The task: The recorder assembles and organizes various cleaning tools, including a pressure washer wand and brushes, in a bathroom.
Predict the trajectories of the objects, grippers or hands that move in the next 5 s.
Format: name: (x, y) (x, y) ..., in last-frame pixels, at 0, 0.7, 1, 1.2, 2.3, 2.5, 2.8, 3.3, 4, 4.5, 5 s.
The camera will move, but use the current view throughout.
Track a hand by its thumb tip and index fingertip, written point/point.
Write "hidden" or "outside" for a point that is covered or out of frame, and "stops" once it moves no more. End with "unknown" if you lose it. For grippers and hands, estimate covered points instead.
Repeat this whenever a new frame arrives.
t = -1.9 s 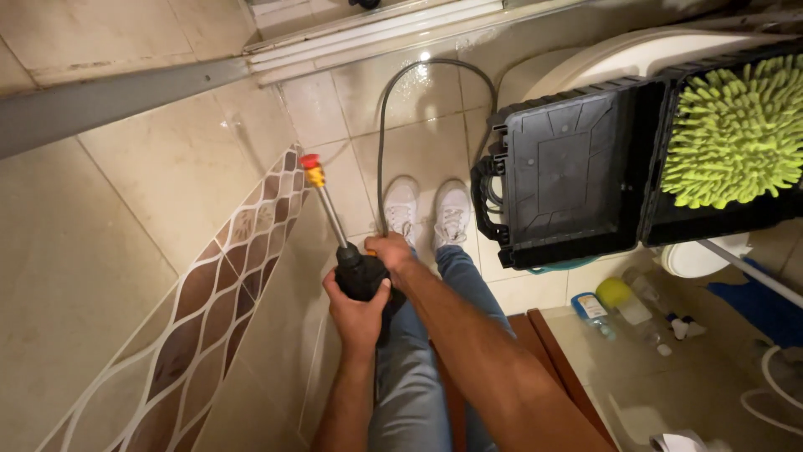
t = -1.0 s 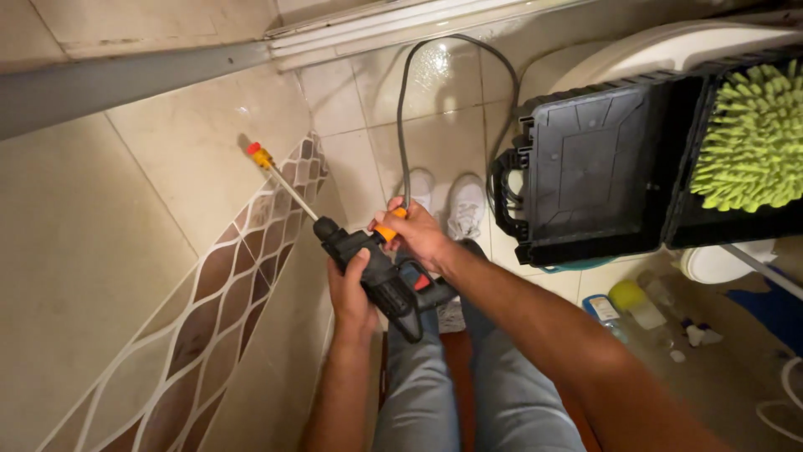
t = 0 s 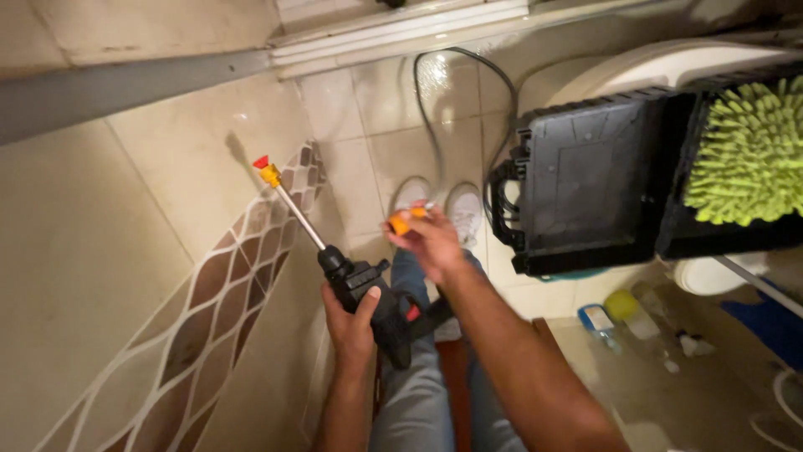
black pressure washer gun with wand: (364, 282) (360, 283) (374, 276) (392, 282) (424, 268) (410, 274) (424, 280) (421, 276) (420, 286) (432, 289) (410, 285)
gray hose with orange connector: (427, 51) (412, 66) stops
left hand: (376, 284)/(349, 264) (380, 292)/(341, 270) (388, 289)/(361, 259) (406, 296)/(370, 255) (434, 307)/(411, 233) (417, 306)/(396, 229) (426, 307)/(434, 243) (424, 297)/(447, 255) (422, 295)/(442, 263) (440, 323)/(444, 264) (420, 313)/(414, 246)
right hand: (406, 209)/(413, 201) (401, 244)/(400, 229) (441, 312)/(435, 289) (458, 307)/(454, 287) (486, 244)/(474, 215) (507, 248)/(468, 211) (512, 216)/(515, 204) (532, 218)/(548, 213) (488, 272)/(458, 244) (473, 259)/(477, 254) (485, 232)/(486, 217)

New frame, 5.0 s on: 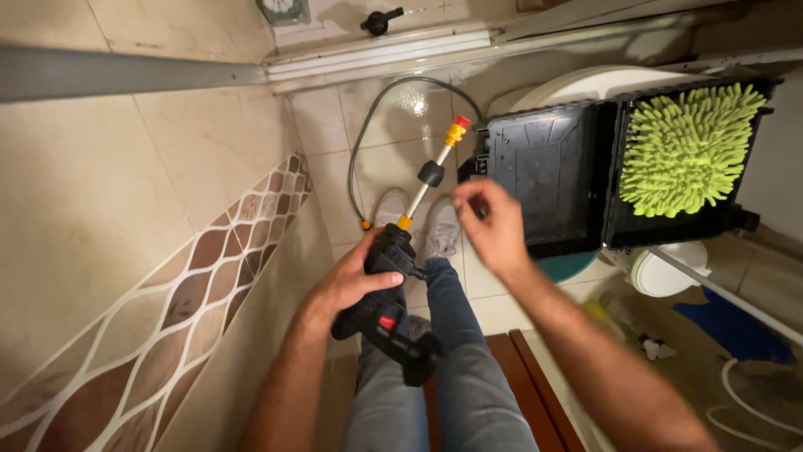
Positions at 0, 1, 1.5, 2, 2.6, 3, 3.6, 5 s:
black pressure washer gun with wand: (390, 260) (407, 265) (477, 275) (532, 257) (552, 243) (570, 231) (570, 287) (529, 264)
green microfiber wash mitt: (686, 148) (686, 148) (686, 148) (693, 146) (705, 149) (716, 152) (749, 215) (677, 236)
left hand: (399, 281)/(394, 229) (413, 283)/(420, 242) (490, 301)/(474, 244) (551, 282)/(524, 225) (570, 266)/(546, 214) (590, 253)/(564, 200) (608, 278)/(588, 213) (539, 300)/(530, 245)
right hand: (453, 209)/(453, 196) (420, 225)/(410, 219) (692, 223)/(692, 220) (708, 199)/(692, 202) (683, 202)/(676, 192) (706, 180)/(732, 175) (657, 276)/(681, 242) (608, 264)/(599, 238)

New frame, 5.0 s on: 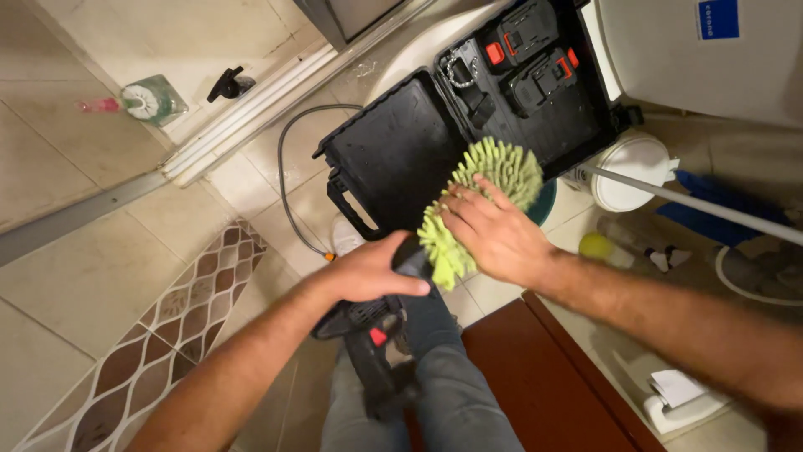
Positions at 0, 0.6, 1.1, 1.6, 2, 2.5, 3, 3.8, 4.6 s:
black pressure washer gun with wand: (404, 264) (398, 289) (417, 304) (393, 281) (421, 278) (415, 295) (386, 293) (396, 339) (394, 287)
green microfiber wash mitt: (483, 195) (477, 226) (486, 239) (496, 234) (464, 241) (444, 236) (460, 243) (453, 275) (568, 146)
left hand: (420, 297)/(404, 243) (410, 312)/(421, 298) (430, 322)/(438, 310) (415, 307)/(373, 250) (434, 306)/(406, 248) (434, 318)/(391, 257) (393, 319)/(392, 289) (398, 320)/(411, 335) (403, 306)/(381, 278)
right hand: (470, 235)/(452, 213) (463, 267)/(443, 251) (460, 273)/(459, 261) (491, 252)/(489, 231) (427, 250)/(429, 238) (419, 246)/(421, 233) (447, 256)/(444, 244) (427, 288)/(428, 271) (536, 171)/(552, 132)

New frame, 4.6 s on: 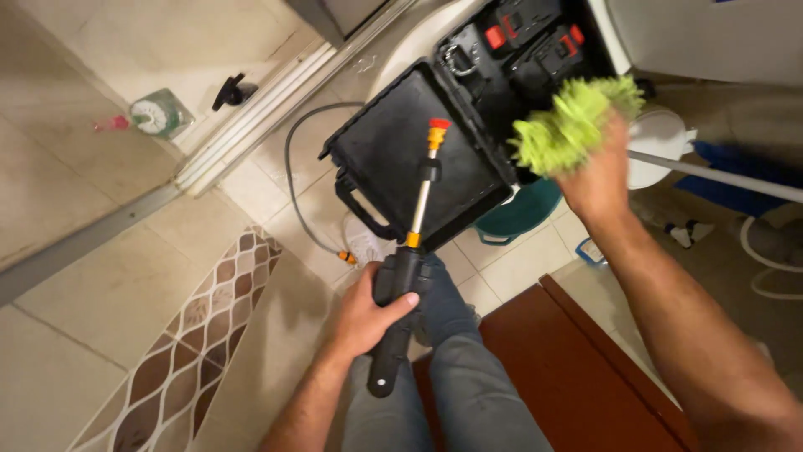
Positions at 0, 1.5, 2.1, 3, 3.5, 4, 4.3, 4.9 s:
black pressure washer gun with wand: (404, 279) (444, 302) (432, 340) (429, 320) (424, 340) (433, 305) (432, 304) (443, 309)
green microfiber wash mitt: (572, 123) (547, 96) stops
left hand: (414, 297)/(391, 272) (445, 281)/(449, 255) (423, 313)/(445, 328) (451, 355)/(430, 322) (443, 338)/(430, 323) (434, 321)/(426, 273) (443, 329)/(416, 276) (409, 309)/(443, 349)
right hand: (540, 152)/(554, 110) (453, 325)/(465, 294) (462, 300)/(472, 294) (467, 321)/(471, 312) (455, 306)/(459, 301) (471, 288)/(468, 281) (465, 274)/(472, 269) (448, 272)/(475, 266)

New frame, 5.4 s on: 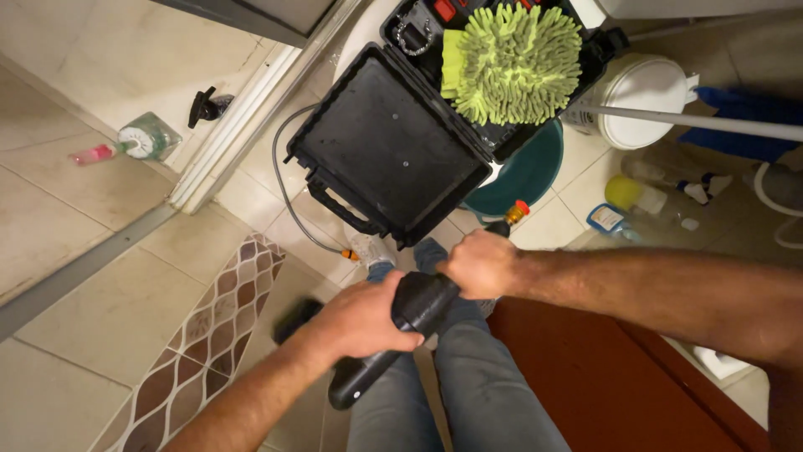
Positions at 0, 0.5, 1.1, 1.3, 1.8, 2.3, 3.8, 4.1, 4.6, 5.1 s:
black pressure washer gun with wand: (422, 303) (412, 303) (408, 293) (393, 291) (394, 294) (379, 299) outside hidden hidden hidden
left hand: (421, 344)/(409, 286) (384, 315)/(414, 328) (394, 330)/(388, 273) (387, 328)/(370, 261) (393, 334)/(378, 265) (377, 340)/(363, 278) outside unknown
right hand: (463, 290)/(456, 277) (426, 268)/(437, 259) (449, 285)/(451, 273) (436, 265)/(427, 252) (428, 260)/(433, 254) (418, 279)/(409, 267) outside unknown

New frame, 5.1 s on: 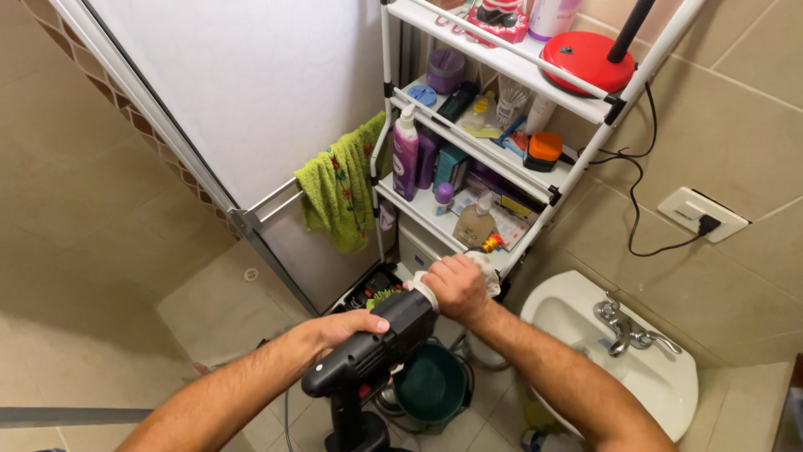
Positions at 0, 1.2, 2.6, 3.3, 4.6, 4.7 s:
black pressure washer gun with wand: (399, 324) (392, 318) (398, 294) (400, 314) (357, 355) (366, 347)
white cloth: (474, 270) (439, 298) (423, 290) (423, 311) (412, 387) (417, 392)
left hand: (382, 325)/(404, 332) (381, 322)/(398, 310) (383, 300)/(377, 279) (391, 265)/(405, 267) (369, 360)/(346, 347) (375, 357)/(354, 342)
right hand: (422, 281)/(426, 277) (437, 304)/(429, 287) (389, 333)/(410, 288) (406, 345)/(395, 302) (425, 380)/(422, 376) (425, 385)/(422, 383)

